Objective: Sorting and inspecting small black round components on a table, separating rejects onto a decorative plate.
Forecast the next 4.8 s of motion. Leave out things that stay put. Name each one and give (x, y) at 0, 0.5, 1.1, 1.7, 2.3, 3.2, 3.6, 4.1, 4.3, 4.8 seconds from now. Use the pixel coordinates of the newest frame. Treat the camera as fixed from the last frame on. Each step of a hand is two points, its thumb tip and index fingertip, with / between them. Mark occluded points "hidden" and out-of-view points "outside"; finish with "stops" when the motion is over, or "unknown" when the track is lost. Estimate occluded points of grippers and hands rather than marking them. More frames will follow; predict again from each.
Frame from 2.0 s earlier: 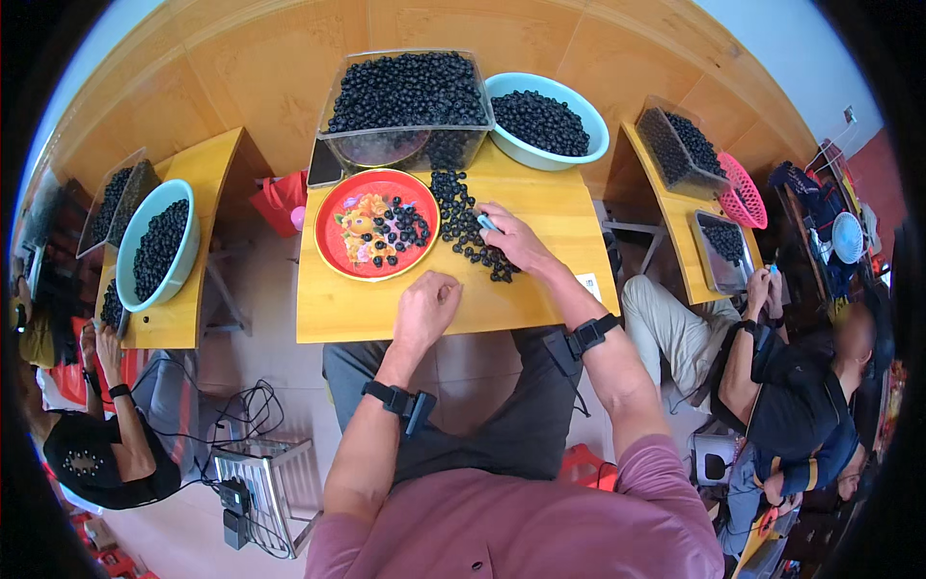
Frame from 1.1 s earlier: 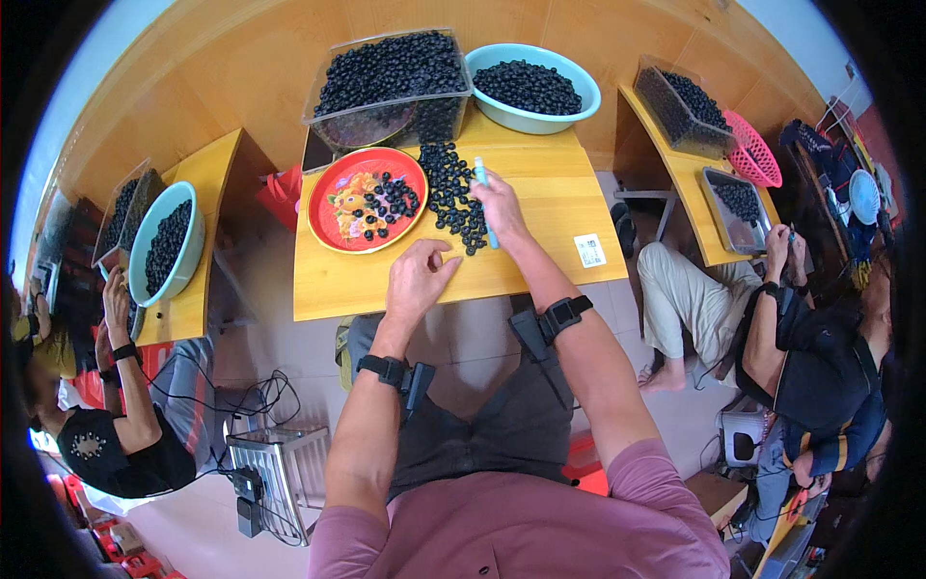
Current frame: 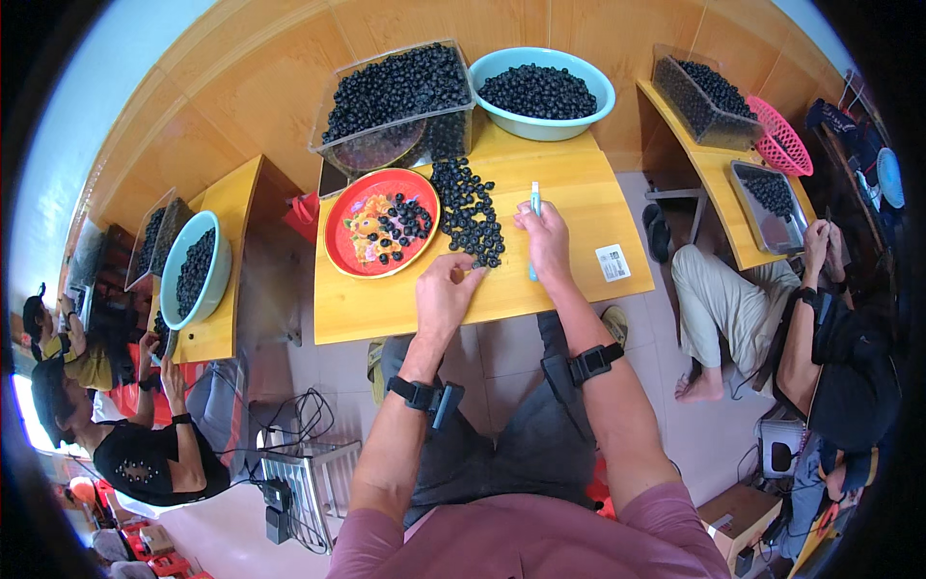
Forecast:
light blue craft knife: (535, 221) (521, 213) (489, 267) (490, 259) (482, 265) (486, 267) (486, 267) (492, 261) stops
small black round component: (476, 263) (460, 255) (462, 256) (464, 257) (468, 261) (470, 262) (470, 263) (467, 263) (462, 260) (392, 232)
left hand: (477, 271)/(464, 265) (462, 259)/(460, 248) (468, 261)/(458, 246) (468, 261)/(462, 252) (471, 267)/(464, 248) (472, 268)/(462, 250) (473, 269)/(461, 253) (470, 269)/(459, 265) (467, 268)/(461, 253) (406, 236)/(402, 226)
right hand: (520, 205)/(517, 212) (510, 220)/(514, 226) (496, 268)/(498, 260) (498, 265)/(500, 258) (494, 271)/(497, 265) (497, 273)/(497, 264) (497, 273)/(497, 264) (503, 268)/(507, 268) stops

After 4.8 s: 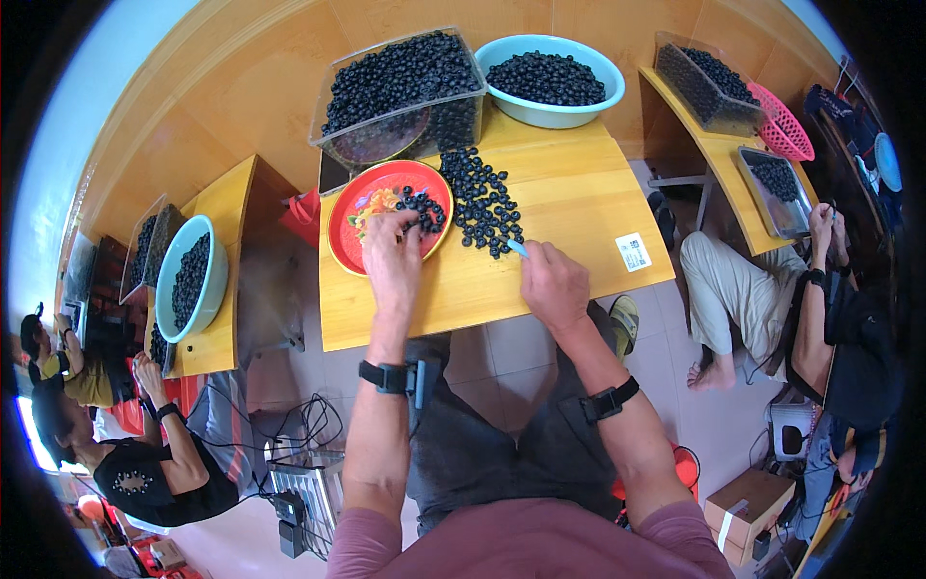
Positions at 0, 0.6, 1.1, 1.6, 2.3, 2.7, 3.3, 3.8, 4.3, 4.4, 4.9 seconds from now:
light blue craft knife: (518, 248) (520, 248) (517, 251) (506, 263) (514, 256) (515, 253) (516, 255) (508, 262) (507, 262) (507, 262) (516, 252)
small black round component: hidden (490, 251) (482, 255) (490, 257) (487, 255) (485, 257) (484, 255) (489, 255) (490, 258) (489, 257) (444, 237)
left hand: (424, 229)/(420, 218) (495, 259)/(490, 242) (486, 262)/(480, 250) (491, 264)/(482, 243) (489, 261)/(475, 241) (488, 262)/(486, 251) (489, 261)/(486, 247) (489, 262)/(482, 243) (492, 265)/(485, 245) (491, 265)/(485, 246) (449, 245)/(443, 231)

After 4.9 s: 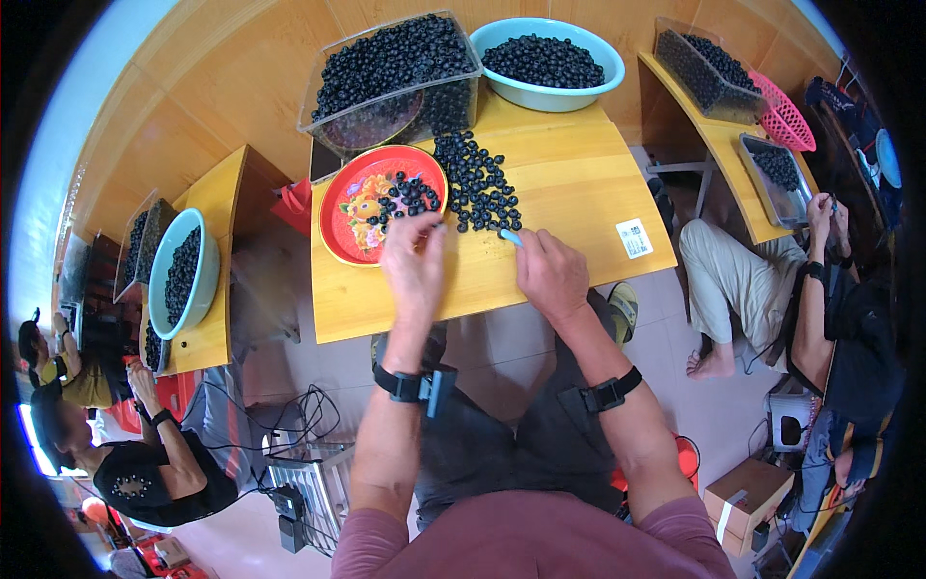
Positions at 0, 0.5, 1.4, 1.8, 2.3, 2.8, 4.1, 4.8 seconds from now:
small black round component: hidden (463, 224) (474, 247) stops
left hand: (441, 231)/(435, 217) (466, 236)/(460, 225) (475, 251)/(474, 240) (481, 251)/(479, 237) (485, 251)/(478, 231) (486, 253)/(478, 230) (493, 251)/(482, 241) (490, 250)/(480, 239)

